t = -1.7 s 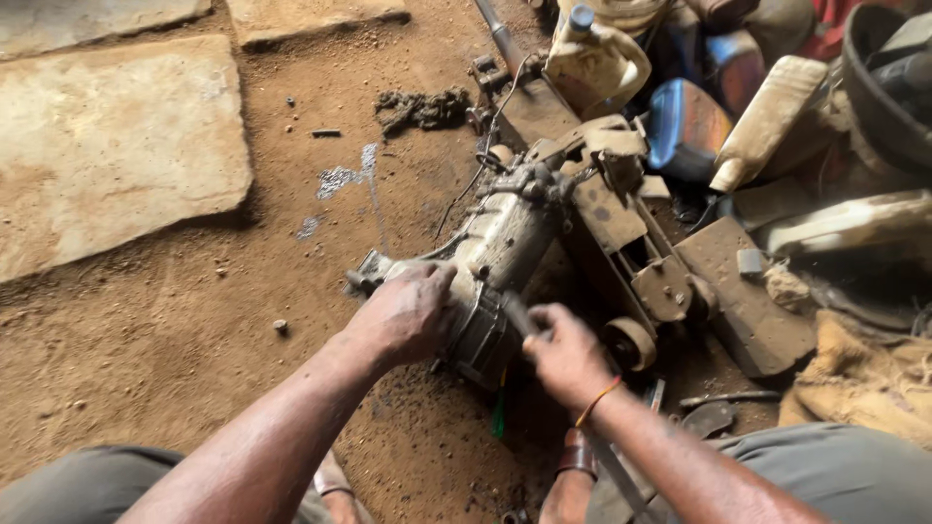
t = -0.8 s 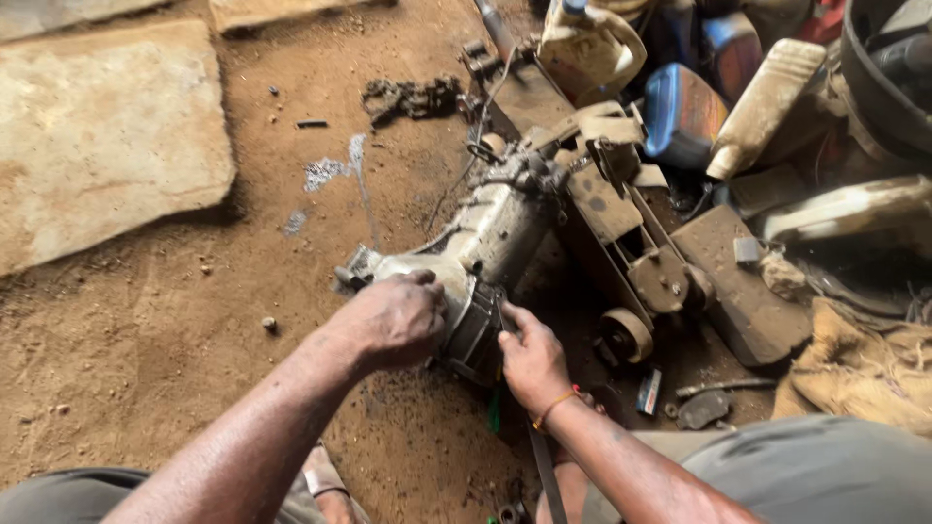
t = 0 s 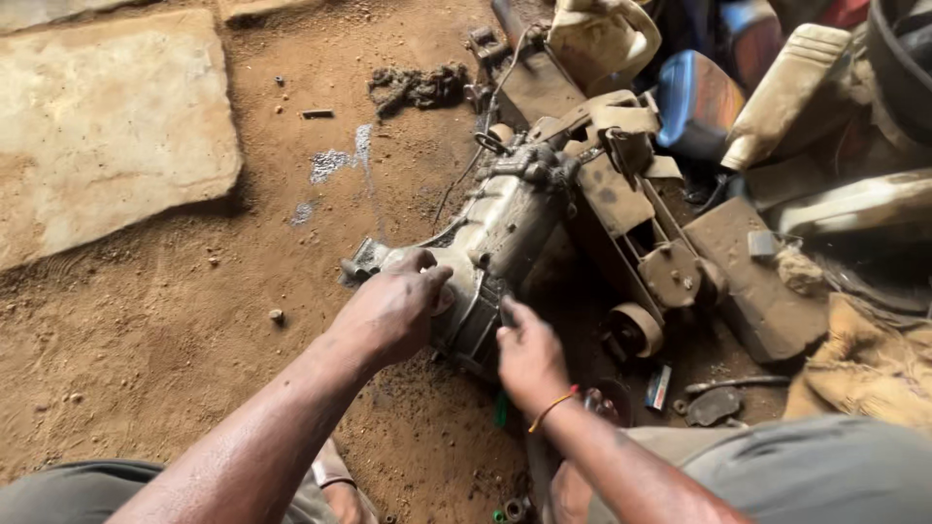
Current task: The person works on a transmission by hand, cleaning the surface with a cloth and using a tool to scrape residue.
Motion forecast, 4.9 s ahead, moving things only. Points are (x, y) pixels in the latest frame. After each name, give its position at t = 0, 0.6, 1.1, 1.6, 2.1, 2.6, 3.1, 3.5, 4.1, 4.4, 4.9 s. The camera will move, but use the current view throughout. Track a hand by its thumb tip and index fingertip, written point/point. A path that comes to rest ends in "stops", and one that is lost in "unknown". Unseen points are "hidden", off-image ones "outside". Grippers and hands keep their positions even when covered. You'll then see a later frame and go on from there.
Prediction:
hacksaw blade: (536, 444) (566, 424) (550, 440) (577, 385) (511, 284) (510, 285) (536, 263) (610, 332) (561, 197) (576, 191) (581, 193)
pink cleaning cloth: hidden hidden (445, 306) hidden hidden hidden hidden hidden (420, 319) stops
metal transmission housing: (478, 255) (477, 255) (477, 261) (477, 261) (470, 270) (472, 265) (468, 272) (457, 277) stops
left hand: (441, 302)/(444, 277) (446, 301)/(430, 282) (444, 296)/(428, 285) (444, 306)/(430, 277) (442, 307)/(428, 291) (447, 306)/(432, 284) (444, 310)/(429, 292) (407, 333)/(386, 312) (415, 324)/(401, 316) (414, 320)/(402, 312) (403, 316)/(403, 311)
right hand: (507, 320)/(507, 293) (509, 310)/(511, 284) (508, 331)/(508, 303) (533, 269)/(535, 246) (521, 308)/(512, 277) (524, 309)/(498, 276) (551, 280)/(543, 237) (517, 264)/(519, 233) (475, 243)/(484, 239) (496, 232)/(484, 233) (491, 250)/(487, 248)

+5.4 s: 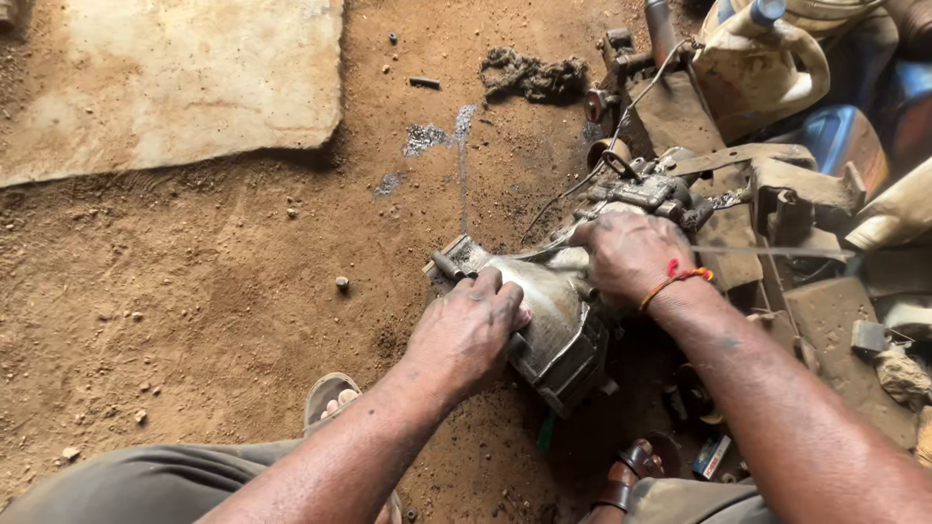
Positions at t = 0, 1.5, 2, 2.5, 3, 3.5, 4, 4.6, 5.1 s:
hacksaw blade: (717, 249) (761, 233) (748, 251) (719, 258) (679, 263) (725, 302) (751, 320) (691, 239) (687, 267)
left hand: (527, 318)/(503, 308) (528, 324)/(505, 312) (529, 320)/(507, 307) (529, 327)/(512, 312) (530, 326)/(512, 305) (530, 333)/(508, 307) (530, 332)/(511, 307) (534, 333)/(515, 306) (535, 338)/(511, 313)
right hand: (598, 259)/(582, 251) (639, 230)/(626, 240) (616, 272)/(593, 251) (597, 222)/(581, 213) (573, 278)/(557, 269) (597, 238)/(571, 242) (592, 281)/(571, 279) (579, 245)/(551, 245) (577, 249)/(555, 255)

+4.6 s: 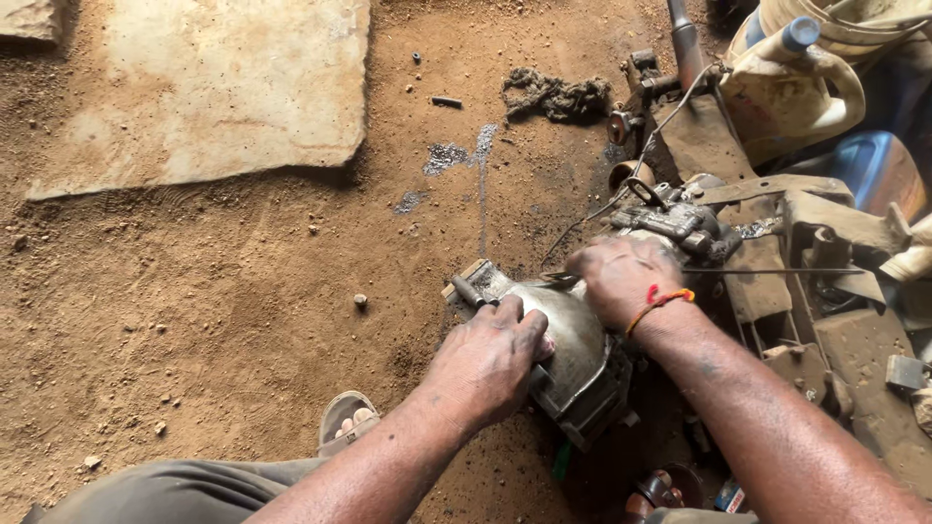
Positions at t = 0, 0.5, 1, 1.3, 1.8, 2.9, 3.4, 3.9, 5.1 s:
hacksaw blade: (714, 271) (708, 299) (729, 336) (713, 352) (805, 269) (772, 294) (761, 308) stops
left hand: (549, 364)/(530, 334) (551, 368)/(526, 341) (552, 352)/(530, 341) (550, 350)/(530, 332) (540, 352)/(522, 333) (552, 348)/(532, 334) stops
right hand: (597, 272)/(568, 270) (595, 275)/(571, 280) (615, 280)/(576, 266) (587, 292)/(574, 287) (665, 268)/(640, 255) (653, 274)/(625, 261) (632, 270)/(613, 246) (642, 279)/(627, 265) (623, 289)/(608, 280)

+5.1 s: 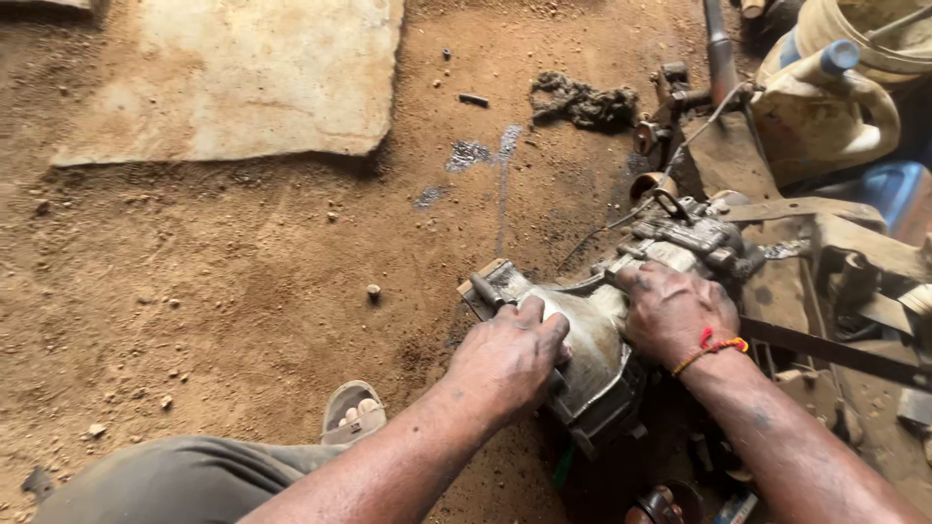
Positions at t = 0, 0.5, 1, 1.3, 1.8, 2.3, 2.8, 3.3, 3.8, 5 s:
hacksaw blade: (779, 336) (785, 296) (776, 272) (757, 284) (770, 269) (749, 298) (771, 287) (746, 297) (779, 286) (731, 207)
pink cleaning cloth: (564, 352) (563, 352) (562, 352) (559, 356) (559, 357) (554, 355) (559, 350) (553, 352) (557, 349) (567, 318)
left hand: (565, 353)/(548, 340) (561, 350)/(544, 338) (567, 366)/(547, 340) (565, 359)/(544, 340) (567, 376)/(545, 342) (560, 369)/(539, 342) (560, 358)/(545, 338) (557, 364)/(543, 335) (560, 373)/(537, 342) (580, 312)/(552, 315)
right hand: (643, 303)/(628, 292) (661, 300)/(633, 276) (649, 298)/(626, 292) (632, 309)/(606, 301) (630, 307)/(622, 296) (618, 301)/(603, 282) (639, 298)/(632, 285) (625, 304)/(615, 293) (635, 296)/(621, 291) (713, 228)/(704, 211)

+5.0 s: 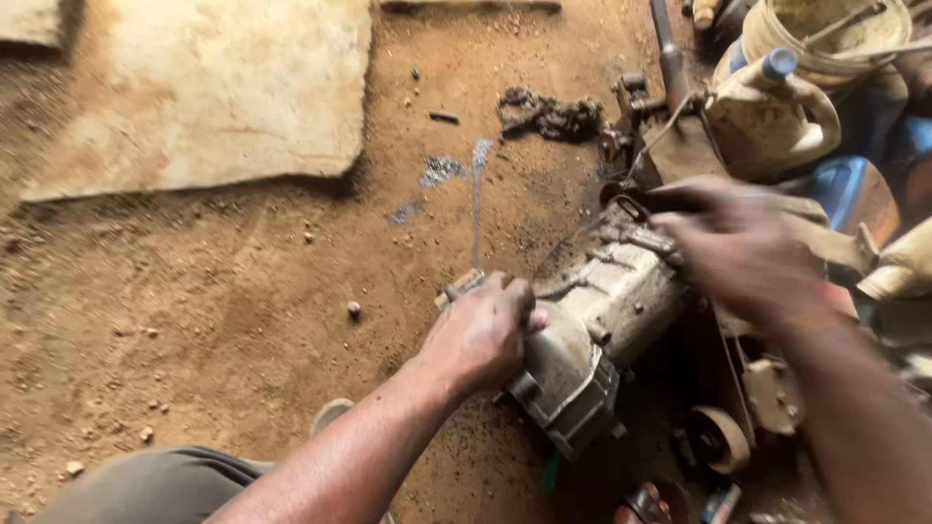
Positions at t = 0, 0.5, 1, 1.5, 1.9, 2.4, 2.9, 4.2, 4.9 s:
hacksaw blade: (677, 199) (863, 233) outside outside outside outside outside outside (842, 400)
pink cleaning cloth: (536, 319) (641, 220) (506, 275) (651, 258) (671, 328) (626, 251) (656, 503) (573, 302) (457, 260)
metal transmission housing: (587, 317) (604, 318) (604, 318) (604, 318) (604, 318) (604, 318) (604, 318) (603, 309) (588, 293)
left hand: (547, 312)/(523, 317) (650, 222)/(636, 226) (509, 282)/(491, 272) (656, 258)/(623, 229) (667, 364)/(684, 328) (602, 272)/(601, 256) (665, 409)/(677, 406) (535, 310)/(524, 309) (543, 267)/(522, 260)
right hand: (662, 220)/(654, 205) (843, 249)/(814, 211) (909, 278)/(886, 253) (919, 305)/(902, 276) (908, 310)/(905, 275) outside outside (875, 322)/(836, 290) (716, 307)/(710, 262)

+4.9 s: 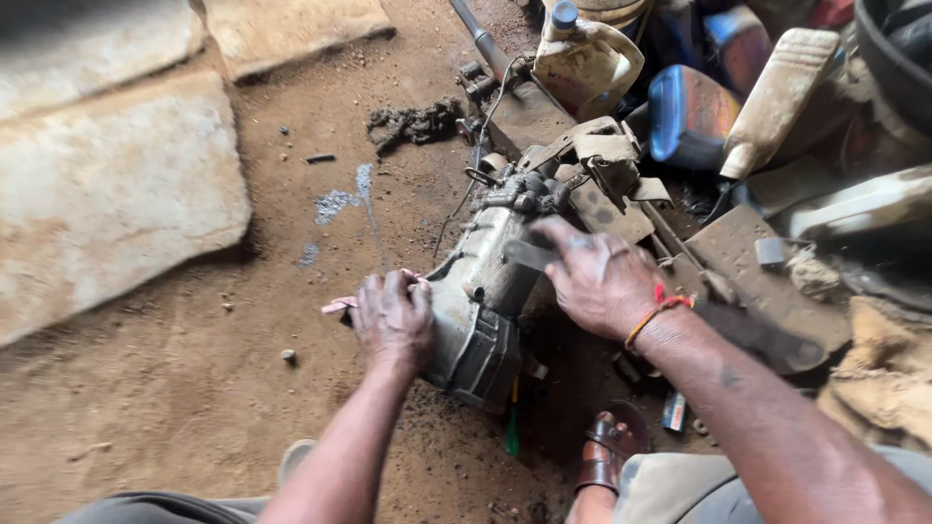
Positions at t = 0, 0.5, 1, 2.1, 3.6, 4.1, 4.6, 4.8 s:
hacksaw blade: (677, 306) (557, 314) (539, 325) (584, 408) (586, 396) (574, 376) (585, 378) (591, 342)
pink cleaning cloth: (349, 303) (378, 301) (401, 284) (395, 284) stops
left hand: (425, 283)/(412, 283) (415, 290)/(404, 293) (408, 286)/(394, 290) (407, 285)/(397, 292) (402, 293)/(394, 294) stops
right hand: (554, 266)/(543, 230) (559, 337)/(559, 305) (538, 345)/(537, 312) (549, 281)/(554, 257) (544, 269)/(548, 248) (543, 261)/(553, 239) (518, 294)/(514, 276) (551, 237)/(547, 218)

